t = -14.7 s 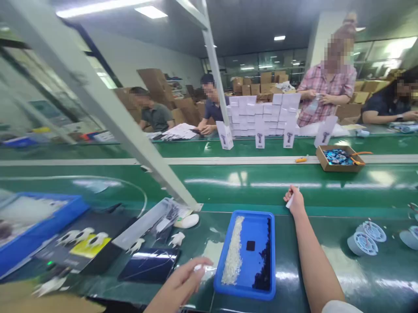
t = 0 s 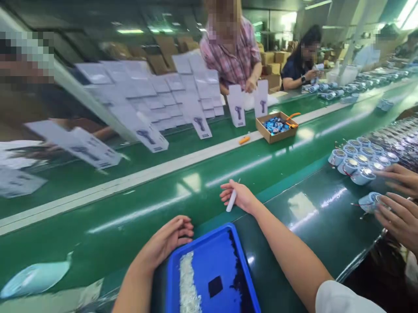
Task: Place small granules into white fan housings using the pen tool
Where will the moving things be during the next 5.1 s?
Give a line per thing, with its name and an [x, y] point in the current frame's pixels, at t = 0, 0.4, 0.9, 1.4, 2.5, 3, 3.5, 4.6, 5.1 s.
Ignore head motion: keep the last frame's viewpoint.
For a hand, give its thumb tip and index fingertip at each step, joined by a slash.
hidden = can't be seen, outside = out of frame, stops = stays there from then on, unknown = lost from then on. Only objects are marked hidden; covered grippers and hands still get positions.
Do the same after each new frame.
white pen tool: hidden [246, 196] [268, 208] [273, 211] [278, 212] [279, 218] [276, 211] [283, 227] [280, 231]

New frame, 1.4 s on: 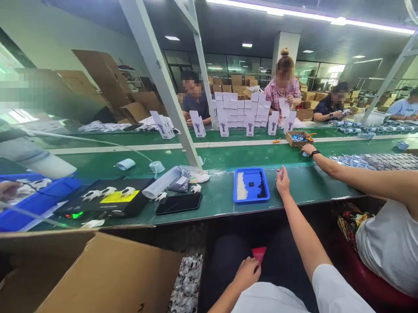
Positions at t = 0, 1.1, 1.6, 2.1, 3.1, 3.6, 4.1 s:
right hand: [278, 174]/[280, 168] [276, 172]/[277, 171] [278, 171]/[281, 179] [278, 171]/[278, 178] [281, 168]/[284, 175] [277, 172]/[280, 177] [276, 174]/[279, 182]

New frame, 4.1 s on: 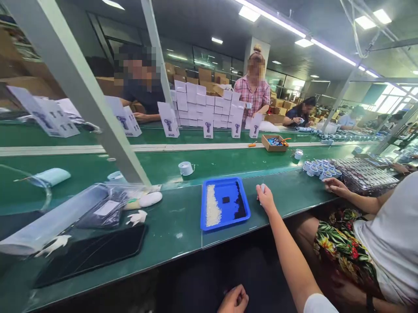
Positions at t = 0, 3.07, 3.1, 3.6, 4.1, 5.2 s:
white pen tool: [263, 189] [255, 166] [255, 166] [249, 162] [238, 169] [237, 171]
pale blue-white fan housing: [185, 168] [179, 188] [182, 185] [192, 164] [215, 154] [224, 155]
left hand: [246, 296]/[243, 304] [169, 177]/[168, 188] [173, 173]/[173, 183] [182, 156]/[185, 162] [219, 149]/[213, 153] [226, 154]/[219, 158]
right hand: [256, 183]/[259, 192] [251, 162]/[250, 164] [250, 163]/[250, 165] [244, 160]/[245, 163] [237, 172]/[236, 167] [236, 172]/[234, 170]

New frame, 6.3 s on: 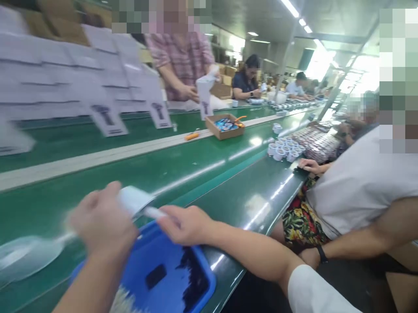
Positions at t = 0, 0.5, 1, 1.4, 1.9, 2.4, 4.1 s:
white pen tool: [157, 214] [159, 213] [169, 207] [140, 248] [129, 265] [133, 259] [163, 240]
pale blue-white fan housing: hidden hidden [95, 205] [92, 231] stops
right hand: [148, 232]/[151, 219] [140, 246]/[152, 225] [167, 215]/[168, 210] [127, 251]/[143, 241] [110, 276]/[134, 259] [117, 265]/[137, 253] [142, 253]/[161, 247]

